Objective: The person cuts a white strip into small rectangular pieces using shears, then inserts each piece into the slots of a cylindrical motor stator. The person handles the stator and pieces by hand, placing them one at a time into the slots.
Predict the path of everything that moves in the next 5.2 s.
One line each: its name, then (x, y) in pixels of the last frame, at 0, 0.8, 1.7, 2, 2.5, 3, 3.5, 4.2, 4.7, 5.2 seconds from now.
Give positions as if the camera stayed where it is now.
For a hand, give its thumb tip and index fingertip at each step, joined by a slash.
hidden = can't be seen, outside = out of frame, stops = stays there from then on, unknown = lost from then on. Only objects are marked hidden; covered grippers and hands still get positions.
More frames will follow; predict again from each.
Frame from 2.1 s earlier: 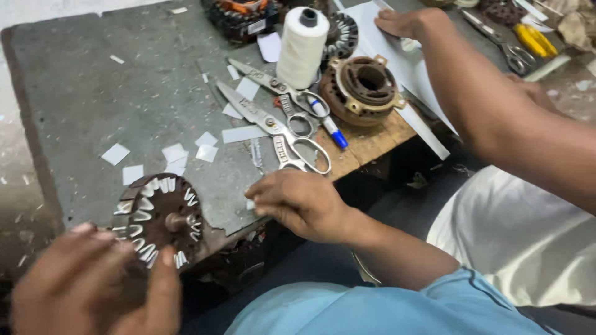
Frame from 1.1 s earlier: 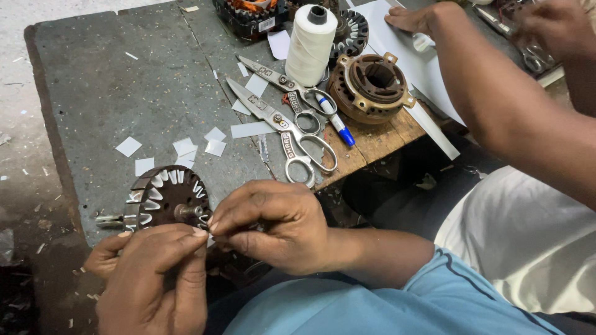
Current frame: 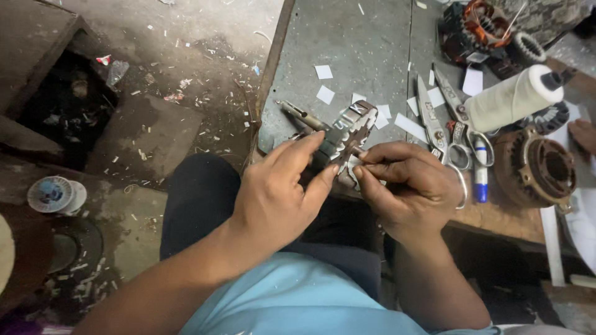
slotted motor stator with shaft: (346, 138) (334, 136) (327, 135) (345, 131) (359, 140) (359, 140) (359, 140) (332, 137) (329, 140) (335, 138)
small white insulation piece: (359, 163) (342, 149) hidden hidden hidden hidden hidden hidden hidden hidden
small white insulation piece: (381, 121) hidden hidden hidden (389, 197) (398, 211) (361, 200) (338, 146) (340, 144) hidden
left hand: (331, 170)/(318, 136) (328, 166)/(332, 125) (333, 161)/(310, 136) (334, 153)/(311, 141) (370, 197)/(379, 184) (383, 221)/(385, 207) (358, 210)/(353, 204) (319, 171)/(307, 155) (326, 168)/(310, 153) (329, 169)/(310, 156)
right hand: (361, 170)/(378, 176) (341, 150)/(357, 158) (358, 137)/(376, 127) (381, 141)/(386, 117) (404, 219)/(404, 200) (406, 223)/(403, 204) (366, 216)/(370, 208) (340, 153)/(355, 160) (341, 152)/(354, 144) (347, 142)/(366, 132)

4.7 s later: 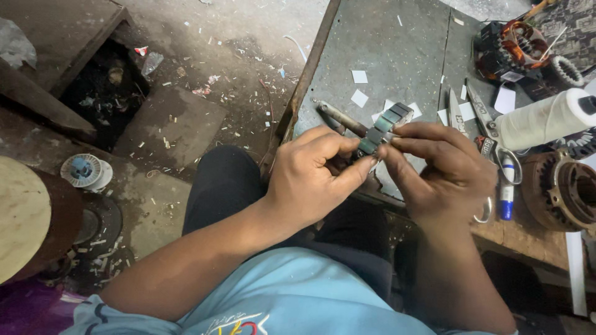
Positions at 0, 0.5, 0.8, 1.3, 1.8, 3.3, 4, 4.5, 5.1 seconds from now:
small white insulation piece: (413, 110) (413, 110) (413, 110) (413, 110) (406, 103) (372, 203) (377, 179) (380, 146) (374, 143)
left hand: (371, 161)/(356, 145) (373, 162)/(356, 148) (369, 161)/(363, 121) (363, 152)/(357, 111) (358, 154)/(356, 116) (362, 200)/(366, 193) (353, 176)/(341, 155) (368, 158)/(353, 151) (364, 162)/(360, 129)
right hand: (386, 147)/(401, 140) (391, 138)/(411, 130) (418, 184)/(435, 186) (400, 224)/(410, 204) (417, 132)/(412, 102) (377, 206)/(379, 196) (376, 176)/(392, 183) (379, 142)/(395, 152) (380, 147)/(391, 139)

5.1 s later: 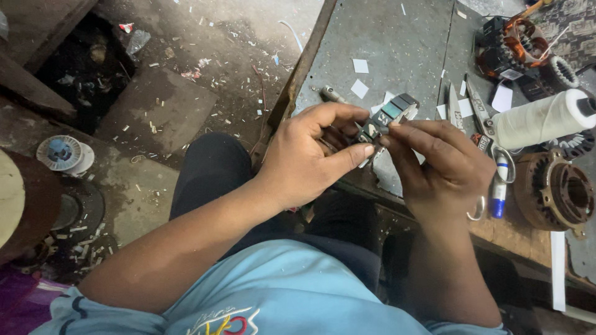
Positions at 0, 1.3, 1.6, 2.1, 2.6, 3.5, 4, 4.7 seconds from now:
slotted motor stator with shaft: (386, 121) (333, 131) (350, 127) (382, 120) (382, 120) (382, 120) (384, 123) (378, 124)
small white insulation piece: hidden (389, 117) (400, 137) (437, 181) (403, 186) (359, 193) (394, 124) (386, 123)
left hand: (370, 152)/(368, 118) (301, 151)/(295, 134) (328, 143)/(320, 124) (398, 161)/(408, 143) (394, 189)/(403, 174) (353, 184)/(354, 180) (360, 161)/(344, 152) (362, 160)/(343, 151)
right hand: (387, 138)/(400, 129) (411, 144)/(409, 113) (393, 186)/(410, 144) (437, 189)/(451, 184) (409, 198)/(411, 188) (360, 197)/(371, 190) (391, 128)/(406, 141) (388, 132)/(401, 123)

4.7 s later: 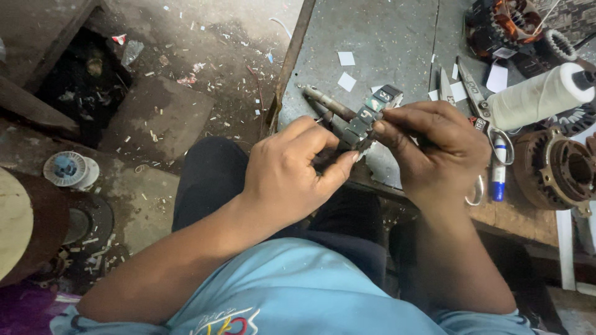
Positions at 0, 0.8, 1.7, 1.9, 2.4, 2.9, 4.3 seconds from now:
slotted motor stator with shaft: (369, 119) (390, 109) (545, 113) (545, 113) (545, 113) (388, 91) (368, 104)
small white insulation piece: hidden hidden (381, 160) (382, 155) (385, 144) (388, 133) (372, 117)
left hand: (354, 159)/(334, 152) (369, 117)/(351, 110) (370, 174)/(388, 161) (346, 168)/(363, 157) (330, 158)/(339, 132) (353, 141)/(338, 109) (358, 131)/(352, 99)
right hand: (380, 126)/(394, 116) (419, 128)/(418, 99) (413, 183)/(423, 170) (405, 191)/(408, 185) (407, 213)/(402, 196) (397, 144)/(411, 153) (366, 118)/(379, 114)

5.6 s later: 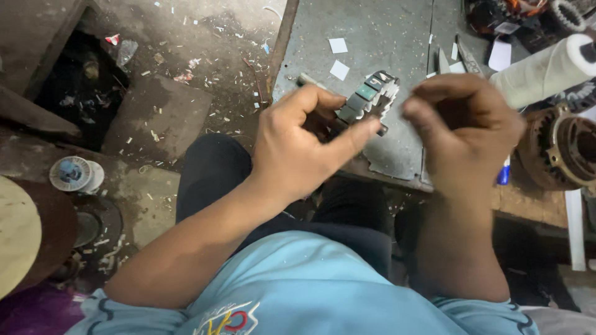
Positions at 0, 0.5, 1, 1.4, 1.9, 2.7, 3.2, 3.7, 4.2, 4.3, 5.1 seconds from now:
slotted motor stator with shaft: (368, 104) (369, 113) (368, 111) (375, 107) (375, 107) (375, 107) (374, 122) (378, 132) (373, 136) (367, 135) (385, 108)
small white insulation piece: hidden (409, 65) (402, 160) (398, 174) (368, 169) (349, 190) (372, 134) hidden hidden hidden hidden
small white insulation piece: (406, 86) (406, 86) (406, 86) hidden hidden hidden hidden hidden hidden hidden (438, 83)
left hand: (366, 128)/(341, 108) (342, 125)/(324, 114) (356, 125)/(336, 104) (390, 178)/(392, 160) (358, 175)/(361, 168) (341, 181)/(345, 175) (346, 163)/(336, 136) (345, 166)/(336, 144) (345, 169)/(337, 136) (345, 171)/(334, 135) (366, 126)/(352, 85)
right hand: (409, 103)/(423, 95) (421, 105)/(422, 72) (398, 183)/(413, 160) (392, 185)/(397, 176) (375, 175)/(383, 161) (351, 193)/(366, 189) (374, 136)/(387, 149) (368, 158)/(381, 141) (372, 141)/(397, 140) (375, 141)/(398, 138) (430, 113)/(433, 86)

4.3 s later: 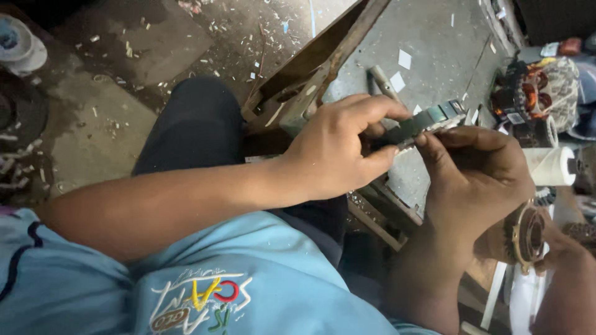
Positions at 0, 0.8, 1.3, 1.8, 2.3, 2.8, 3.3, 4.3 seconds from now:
slotted motor stator with shaft: (421, 125) (444, 104) (464, 76) (464, 76) (464, 76) (441, 81) (439, 79) (441, 92)
small white insulation piece: hidden (504, 98) (491, 144) (446, 142) (430, 145) (446, 91) (455, 81) hidden
small white insulation piece: (404, 60) (404, 60) (404, 60) (404, 60) (404, 60) (404, 60) (404, 60) (420, 24)
left hand: (397, 154)/(405, 114) (431, 115)/(434, 68) (466, 119)/(480, 104) (417, 143)/(423, 134) (393, 140)/(395, 137) (407, 112)/(406, 83) (419, 110)/(414, 87) (421, 124)/(442, 66)
right hand: (433, 133)/(460, 137) (467, 123)/(477, 99) (460, 156)/(472, 147) (408, 156)/(417, 147) (397, 164)/(418, 156) (437, 98)/(454, 112) (446, 93)/(462, 94) (434, 39)/(431, 16)

